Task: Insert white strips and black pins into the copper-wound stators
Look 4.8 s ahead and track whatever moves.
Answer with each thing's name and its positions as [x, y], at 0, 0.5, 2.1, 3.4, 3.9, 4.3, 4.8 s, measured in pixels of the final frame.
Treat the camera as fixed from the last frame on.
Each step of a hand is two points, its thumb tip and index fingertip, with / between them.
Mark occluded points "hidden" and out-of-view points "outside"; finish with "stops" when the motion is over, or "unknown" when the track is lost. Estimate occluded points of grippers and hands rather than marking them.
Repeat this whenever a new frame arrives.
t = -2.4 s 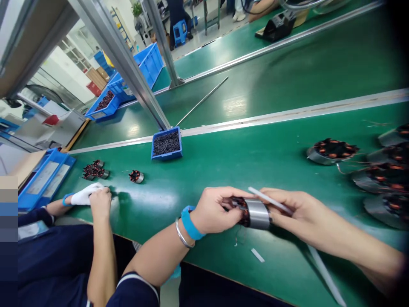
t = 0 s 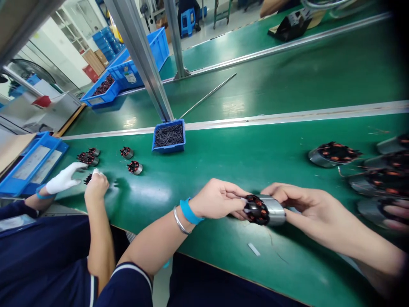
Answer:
copper-wound stator: [265, 211] [263, 212] [239, 190] [262, 208] [251, 199] [247, 197] [264, 202]
long white strip: hidden [373, 261] [374, 249] hidden hidden hidden hidden
bunch of white strips: hidden hidden [338, 197] [287, 196] [351, 189] [331, 195] [310, 202]
left hand: [251, 208]/[254, 201] [273, 213]/[254, 203] [254, 197]/[241, 184] [252, 205]/[253, 200] [252, 199]/[256, 195] [259, 201]/[253, 190] [264, 204]/[262, 192]
right hand: [266, 207]/[275, 217] [268, 209]/[291, 214] [319, 181]/[298, 184] [262, 201]/[267, 209] [312, 183]/[286, 185] unknown

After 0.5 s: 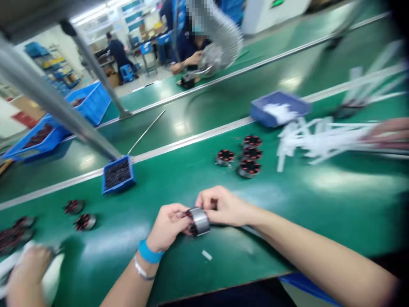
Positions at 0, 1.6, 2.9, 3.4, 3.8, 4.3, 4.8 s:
copper-wound stator: [197, 222] [180, 209] [199, 217] [188, 214] [186, 213] [196, 212] [200, 217]
long white strip: [252, 230] [251, 221] hidden hidden hidden hidden hidden
bunch of white strips: hidden [220, 195] [209, 201] [222, 188] [220, 194] [217, 202] [217, 202]
left hand: [200, 221]/[193, 216] [188, 212]/[183, 202] [192, 218]/[194, 212] [185, 214]/[193, 207] [191, 213]/[192, 204] [192, 216]/[198, 203] [195, 218]/[194, 212]
right hand: [200, 217]/[213, 215] [208, 188]/[205, 192] [197, 212]/[204, 216] [205, 191]/[201, 195] unknown

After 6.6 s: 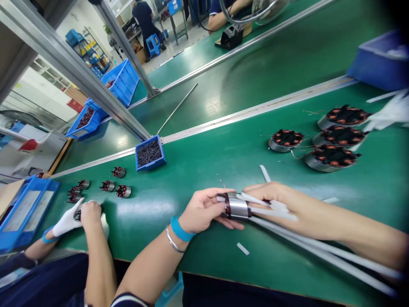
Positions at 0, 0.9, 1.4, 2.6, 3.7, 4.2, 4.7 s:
copper-wound stator: [236, 206] [242, 209] [240, 213] [215, 194] [237, 208] [226, 207] [203, 196]
bunch of white strips: [279, 207] [264, 197] [264, 190] [277, 192] [252, 194] [260, 190] [263, 200]
left hand: [232, 207]/[238, 192] [234, 211]/[233, 203] [229, 210]/[229, 204] [221, 196]/[220, 187] [227, 208]/[231, 202] [223, 207]/[222, 202] [207, 195]/[215, 197]
right hand: [245, 207]/[263, 221] [239, 207]/[254, 213] [232, 202]/[258, 208] [257, 194]/[253, 208] [237, 208]/[234, 202] [238, 202]/[242, 209] [235, 225]/[218, 195]

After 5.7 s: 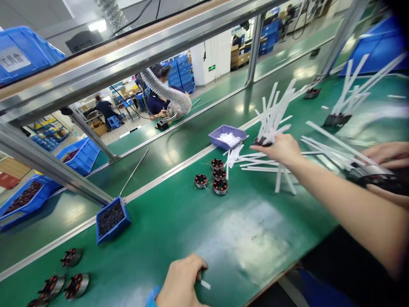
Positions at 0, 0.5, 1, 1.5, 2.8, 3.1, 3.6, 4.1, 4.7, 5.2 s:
copper-wound stator: [77, 286] [77, 286] [79, 281] [163, 235] [190, 248] [189, 252] [176, 245] [176, 244] [181, 241] [186, 247]
bunch of white strips: hidden hidden [186, 253] [201, 224] [195, 229] [198, 227] [204, 212] [197, 226] [192, 235] [189, 239]
short white strip offcut: [205, 284] [184, 235] stops
left hand: outside/[206, 272] [189, 236]/[183, 227] [90, 284]/[82, 285] [157, 239]/[162, 228] [186, 254]/[186, 242] [183, 255]/[185, 245] [178, 243]/[178, 240] [177, 240]/[176, 235] [181, 246]/[182, 230] [184, 248]/[184, 238]

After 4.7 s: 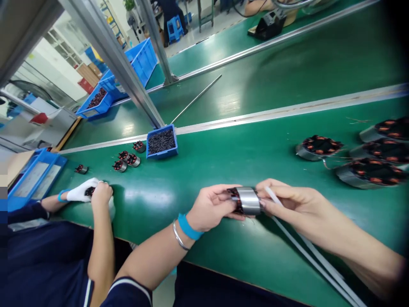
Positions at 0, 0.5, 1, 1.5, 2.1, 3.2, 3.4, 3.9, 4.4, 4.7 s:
copper-wound stator: [245, 201] [248, 208] [244, 212] [235, 204] [248, 205] [251, 221] [248, 220] [217, 188] [224, 197] [227, 200]
bunch of white strips: [281, 209] [263, 207] [286, 205] [278, 205] [276, 207] hidden hidden hidden hidden hidden
left hand: [245, 206]/[244, 188] [241, 206]/[243, 196] [243, 215]/[240, 201] [246, 209]/[241, 198] [250, 212]/[248, 193] [244, 221]/[244, 214] [243, 220]/[245, 211] [223, 191]/[217, 183] [238, 202]/[231, 191] [238, 205]/[233, 191]
right hand: [254, 200]/[263, 210] [244, 205]/[251, 204] [251, 199]/[265, 212] [278, 203]/[245, 200] [250, 205]/[258, 210] [243, 212]/[274, 227] [250, 214]/[273, 225] [244, 200]/[238, 193] outside outside

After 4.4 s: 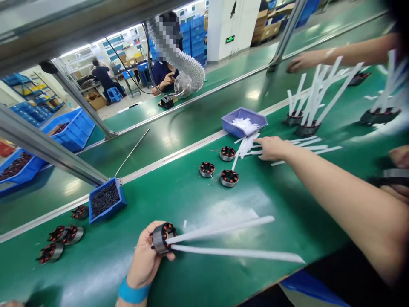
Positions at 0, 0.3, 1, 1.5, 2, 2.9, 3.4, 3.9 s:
copper-wound stator: [164, 238] [168, 239] [170, 236] [183, 233] [188, 239] [170, 234] [174, 236] [189, 239]
bunch of white strips: [297, 148] [296, 154] [195, 211] [195, 218] [190, 223] [196, 207] [206, 211] [197, 220]
left hand: [173, 238]/[170, 229] [175, 240]/[171, 228] [177, 237]/[177, 227] [181, 237]/[181, 219] [183, 242]/[185, 224] [170, 234]/[176, 223] [176, 233]/[179, 224] [185, 244]/[187, 227]
right hand: [253, 142]/[255, 145] [256, 151]/[258, 156] [182, 228]/[188, 230] [186, 230]/[191, 233] [178, 235]/[187, 232] [185, 211]/[186, 214] [191, 229]/[200, 230] [189, 236]/[195, 234]

